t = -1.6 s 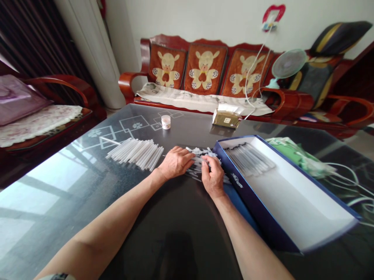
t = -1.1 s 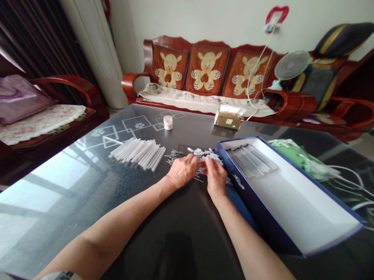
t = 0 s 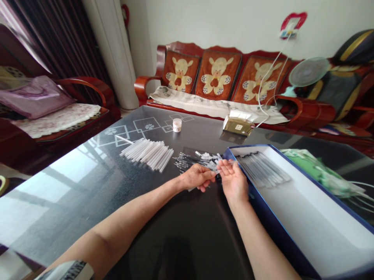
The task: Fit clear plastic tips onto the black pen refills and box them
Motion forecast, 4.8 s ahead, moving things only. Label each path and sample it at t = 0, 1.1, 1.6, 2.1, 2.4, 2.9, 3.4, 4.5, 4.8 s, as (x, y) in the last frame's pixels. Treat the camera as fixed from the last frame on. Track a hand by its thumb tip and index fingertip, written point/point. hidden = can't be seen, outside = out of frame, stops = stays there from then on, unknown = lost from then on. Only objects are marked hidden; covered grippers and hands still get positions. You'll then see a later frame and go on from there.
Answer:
translucent pen barrel: (206, 180) (215, 166) (212, 152) (223, 153) (262, 163) (250, 170) (249, 167) hidden hidden
translucent pen barrel: hidden (178, 157) (177, 158) (176, 158) (176, 157) (176, 158) (177, 158) (188, 168) (185, 161)
left hand: (215, 172)/(213, 182) (188, 157)/(188, 155) (184, 159)/(188, 154) (184, 158)/(187, 154) (185, 158)/(187, 154) (185, 158)/(188, 155) (185, 158)/(188, 155) (201, 177)/(206, 167) (192, 165)/(198, 161)
right hand: (234, 159)/(228, 162) (213, 167)/(211, 163) (212, 151)/(212, 153) (222, 150)/(219, 151) (263, 166)/(257, 165) (242, 176)/(243, 175) (242, 176)/(245, 177) (204, 169)/(226, 156) (222, 163)/(216, 159)

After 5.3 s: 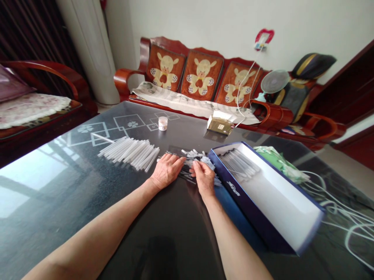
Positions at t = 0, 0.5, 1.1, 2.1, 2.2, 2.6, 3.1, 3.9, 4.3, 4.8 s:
translucent pen barrel: (172, 161) (168, 163) (167, 163) (166, 163) (167, 163) (166, 162) (166, 161) (165, 163) (169, 164) (176, 171)
black pen refill: hidden hidden hidden hidden hidden hidden hidden hidden (206, 178) (195, 180)
left hand: (183, 164)/(185, 159) (186, 165)/(185, 164) (185, 165)/(183, 164) (185, 165)/(183, 164) (184, 165)/(183, 165) (184, 164)/(182, 163) (183, 164)/(182, 163) (183, 164)/(182, 163) (186, 168)/(187, 166) (193, 180)/(195, 177)
right hand: (193, 161)/(192, 162) (191, 163)/(188, 163) (189, 165)/(188, 162) (188, 165)/(189, 161) (191, 163)/(189, 162) (189, 166)/(189, 163) (200, 159)/(198, 157) (212, 185)/(210, 182) (207, 183)/(205, 177) (200, 183)/(195, 181)

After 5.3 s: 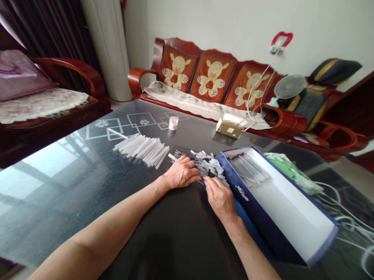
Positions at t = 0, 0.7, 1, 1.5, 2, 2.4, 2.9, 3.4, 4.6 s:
translucent pen barrel: (182, 166) (183, 152) (187, 150) (196, 160) (196, 162) (196, 164) (199, 168) (204, 164) (206, 158)
translucent pen barrel: hidden hidden hidden hidden hidden hidden hidden (164, 147) (175, 153)
black pen refill: (203, 177) (200, 161) (200, 156) hidden hidden hidden hidden hidden hidden
left hand: (199, 176)/(197, 171) (191, 162)/(198, 159) (187, 149)/(186, 146) (191, 158)/(187, 157) (198, 167)/(196, 165) (197, 167)/(193, 167) (200, 169)/(196, 178) (168, 148)/(167, 149) (182, 156)/(185, 154)
right hand: (208, 182)/(204, 177) (207, 167)/(203, 161) (208, 165)/(206, 158) (210, 165)/(208, 161) (203, 165)/(203, 160) (202, 162)/(198, 162) (218, 158)/(212, 159) (204, 165)/(201, 161) (202, 160)/(199, 157)

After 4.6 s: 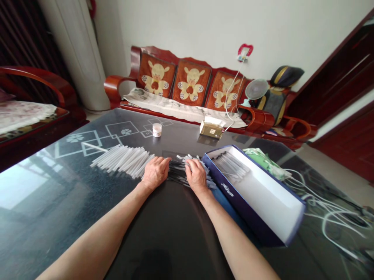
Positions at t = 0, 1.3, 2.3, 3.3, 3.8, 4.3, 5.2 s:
translucent pen barrel: (192, 162) (224, 164) hidden hidden hidden hidden hidden
translucent pen barrel: (160, 161) (159, 162) (170, 169) (166, 166) stops
left hand: (168, 163)/(171, 160) (168, 163)/(170, 161) (180, 178)/(181, 164) (182, 169)/(179, 167) stops
right hand: (188, 164)/(185, 161) (223, 169)/(220, 166) (184, 163)/(195, 151) (188, 164)/(185, 168) (184, 165)/(182, 164) (185, 165)/(183, 166) (185, 166)/(184, 162)

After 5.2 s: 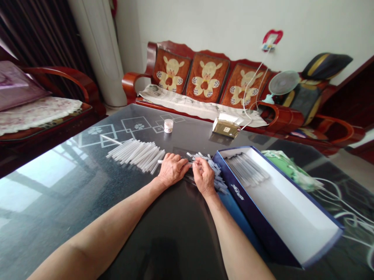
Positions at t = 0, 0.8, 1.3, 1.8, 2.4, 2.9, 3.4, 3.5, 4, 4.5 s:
translucent pen barrel: (174, 163) (174, 163) (174, 162) (173, 162) (174, 163) (175, 164) (171, 160) (171, 161) (166, 157) (175, 163)
left hand: (190, 165)/(186, 163) (191, 165)/(186, 163) (191, 166)/(186, 163) (191, 164)/(185, 163) (191, 165)/(187, 163) (193, 170)/(197, 165) (192, 168)/(189, 166) (193, 168)/(189, 166) (186, 161)/(185, 155) (195, 172)/(194, 162)
right hand: (195, 164)/(194, 159) (197, 162)/(193, 165) (196, 162)/(193, 165) (208, 160)/(207, 157) (205, 159)/(203, 157) (197, 170)/(195, 169) (198, 170)/(197, 162) (196, 170)/(193, 166) (200, 167)/(199, 163) (193, 173)/(190, 165)

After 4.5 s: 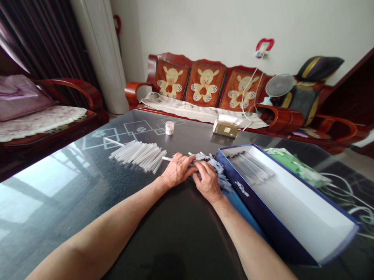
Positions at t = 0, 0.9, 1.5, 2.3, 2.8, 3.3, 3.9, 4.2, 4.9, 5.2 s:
translucent pen barrel: (176, 161) (186, 149) (183, 163) (186, 167) (187, 168) (186, 168) (186, 164) (195, 165) (198, 161) (201, 163)
clear plastic pen tip: hidden hidden hidden hidden hidden (208, 158) (201, 162) (200, 163) (202, 160) (204, 160)
left hand: (197, 169)/(196, 160) (189, 151)/(190, 148) (198, 168)/(194, 167) (199, 169)/(193, 174) (199, 170)/(193, 176) (199, 171)/(193, 174) (196, 165)/(192, 165) (198, 166)/(193, 169) (202, 166)/(200, 171) (203, 165)/(200, 173)
right hand: (196, 171)/(192, 163) (203, 165)/(200, 160) (204, 162)/(202, 172) (216, 155)/(208, 160) (231, 153)/(221, 156) (213, 158)/(207, 157) (202, 158)/(203, 162) (204, 159)/(203, 161) (204, 158)/(204, 158) (204, 158)/(204, 158)

